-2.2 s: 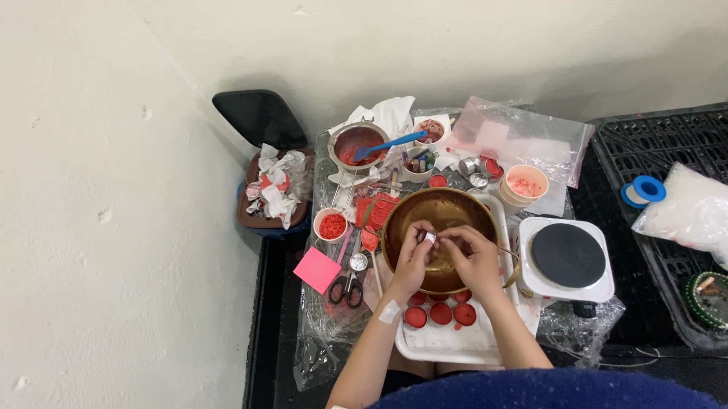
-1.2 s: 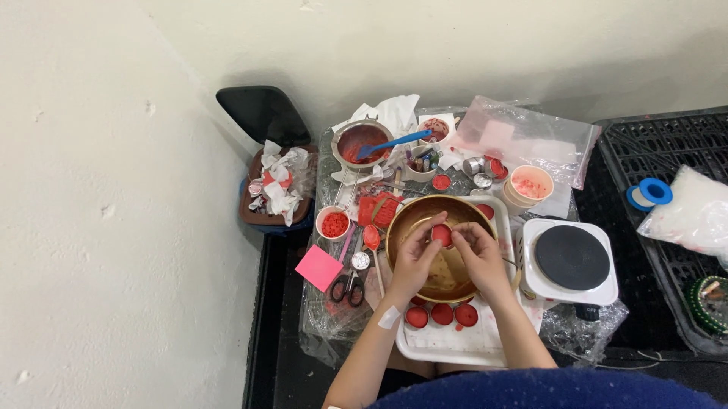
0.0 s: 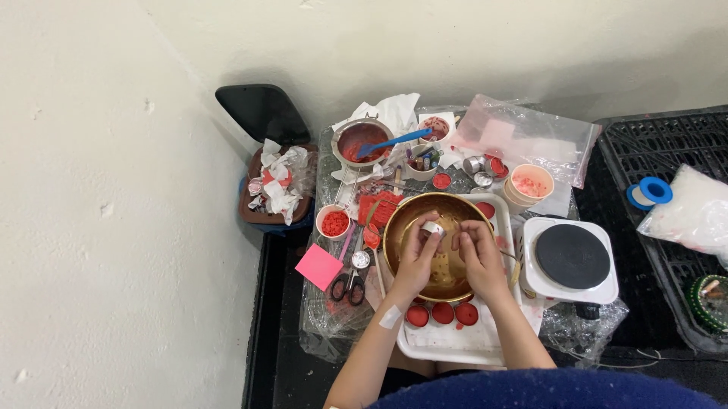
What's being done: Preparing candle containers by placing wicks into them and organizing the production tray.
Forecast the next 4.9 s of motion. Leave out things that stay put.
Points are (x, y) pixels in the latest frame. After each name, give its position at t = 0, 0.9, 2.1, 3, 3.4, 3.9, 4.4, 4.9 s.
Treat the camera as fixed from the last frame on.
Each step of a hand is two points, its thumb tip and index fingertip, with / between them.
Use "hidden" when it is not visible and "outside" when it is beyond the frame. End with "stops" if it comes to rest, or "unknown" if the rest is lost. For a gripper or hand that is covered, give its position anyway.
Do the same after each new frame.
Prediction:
red wax tealight in metal cup: (431, 228) (433, 236) (425, 234) (425, 237) (428, 238) (433, 237) (432, 236) (408, 236)
left hand: (436, 235)/(437, 218) (434, 238)/(439, 228) (422, 234)/(428, 228) (418, 233)/(427, 227) (427, 239)/(432, 229) (435, 239)/(439, 232) (433, 239)/(436, 229) (416, 237)/(415, 223)
right hand: (462, 237)/(458, 230) (452, 244)/(449, 238) (451, 241)/(446, 233) (444, 245)/(442, 239) (452, 243)/(443, 228) (452, 244)/(449, 237) (449, 248)/(444, 243) (454, 245)/(452, 240)

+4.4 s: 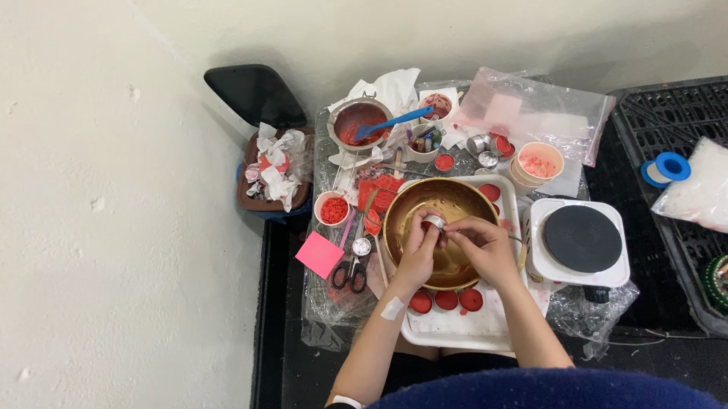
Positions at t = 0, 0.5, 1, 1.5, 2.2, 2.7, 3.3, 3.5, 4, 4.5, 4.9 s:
red wax tealight in metal cup: (433, 223) (408, 224) (342, 264) (374, 273) stops
empty silver tealight cup: (362, 245) (362, 245) (362, 245) (362, 245) (423, 227) (436, 221) (433, 227) (436, 229) (425, 220) (428, 220) (431, 222)
thin wooden stick: (482, 233) (486, 231) (479, 250) (479, 249) (467, 232) (482, 226) (482, 231) stops
left hand: (436, 225)/(439, 214) (417, 224)/(416, 209) (362, 261)/(344, 247) (373, 250)/(354, 231) (430, 237)/(422, 211) (435, 229)/(431, 209) (432, 232)/(429, 208) (437, 237)/(437, 214) (429, 229)/(428, 218) (429, 228)/(429, 218) (433, 235)/(432, 231)
right hand: (452, 234)/(447, 228) (456, 231)/(454, 226) (444, 251)/(454, 250) (446, 254)/(450, 247) (463, 233)/(456, 217) (454, 233)/(452, 227) (452, 232)/(450, 226) (451, 233)/(451, 227) (454, 230)/(442, 212) (449, 238)/(446, 230) (445, 241)/(443, 234)

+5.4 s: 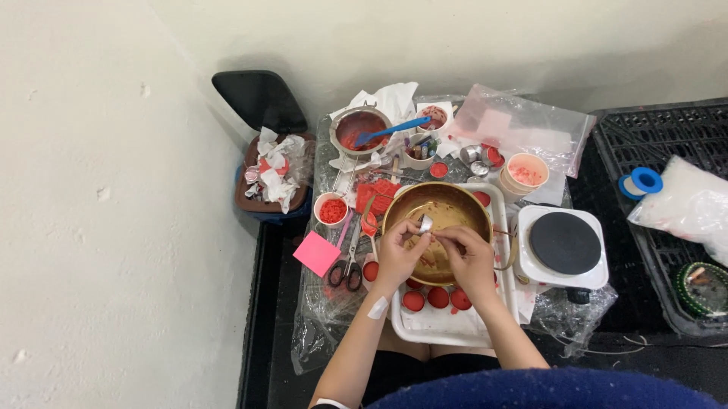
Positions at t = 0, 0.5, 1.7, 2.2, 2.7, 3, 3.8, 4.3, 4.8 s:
empty silver tealight cup: (424, 224) (423, 223) (423, 227) (427, 224) (431, 228) (440, 240) (486, 306) stops
red wax tealight in metal cup: (461, 300) (461, 300) (461, 300) (461, 300) (461, 300) (461, 300) (468, 298) (438, 218) (418, 212)
thin wooden stick: (471, 233) (470, 234) (472, 227) (475, 229) (478, 231) (483, 238) (521, 304) (478, 223) (475, 219)
left hand: (428, 234)/(420, 238) (427, 235)/(419, 238) (426, 236)/(424, 231) (425, 236)/(424, 231) (438, 245)/(432, 240) (446, 260)/(437, 255) (465, 312)/(461, 304) (423, 211)/(440, 209) (406, 205)/(423, 209)
right hand: (441, 239)/(437, 232) (440, 240)/(437, 232) (441, 234)/(437, 221) (443, 232)/(446, 228) (445, 235)/(445, 228) (451, 243)/(453, 241) (490, 304)/(497, 293) (454, 220)/(452, 206) (448, 216)/(446, 201)

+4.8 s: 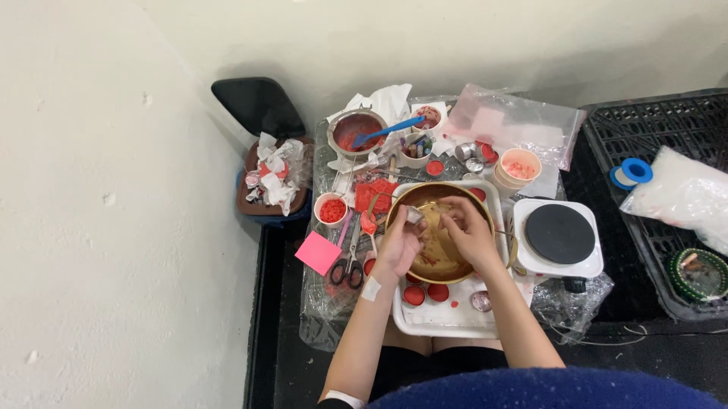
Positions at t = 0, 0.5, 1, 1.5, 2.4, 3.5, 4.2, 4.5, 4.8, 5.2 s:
red wax tealight in metal cup: (413, 215) (415, 223) (420, 224) (418, 224) (417, 221) (416, 222) (414, 225) stops
left hand: (401, 208)/(419, 212) (404, 212)/(420, 220) (415, 216)/(425, 214) (412, 215)/(423, 213) (408, 218)/(423, 206) (426, 233)/(422, 211) (424, 232)/(419, 218) (424, 232)/(419, 218) (425, 233)/(418, 221) (429, 235)/(419, 221)
right hand: (443, 217)/(440, 202) (437, 230)/(436, 221) (436, 231)/(433, 223) (435, 234)/(431, 228) (439, 225)/(437, 215) (436, 233)/(434, 227) stops

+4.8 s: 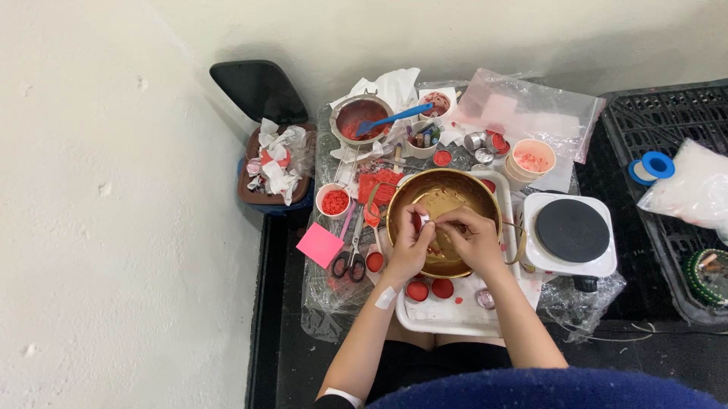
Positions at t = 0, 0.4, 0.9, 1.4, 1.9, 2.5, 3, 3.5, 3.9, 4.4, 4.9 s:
red wax tealight in metal cup: (421, 222) (421, 221) (423, 220) (423, 225) (425, 222) (421, 225) (413, 223) (431, 239) (447, 240) (444, 231) (439, 230)
thin wooden stick: (474, 222) (475, 223) (474, 222) (475, 224) (475, 225) (475, 224) (480, 222) (482, 238) stops
left hand: (432, 225)/(425, 213) (436, 227)/(426, 212) (432, 228)/(427, 212) (434, 227)/(431, 218) (432, 231)/(432, 215) (431, 229)/(426, 205) (417, 234)/(415, 213) (442, 250)/(430, 221) (447, 255)/(444, 223) (428, 235)/(434, 218) (428, 231)/(433, 214)
right hand: (442, 226)/(440, 220) (443, 225)/(441, 218) (443, 228)/(440, 223) (443, 227)/(440, 220) (444, 230)/(441, 225) (451, 225)/(448, 219) (453, 220)/(456, 213) (453, 244)/(463, 239) (457, 242)/(452, 231) (450, 245)/(457, 227) (462, 242)/(459, 233)

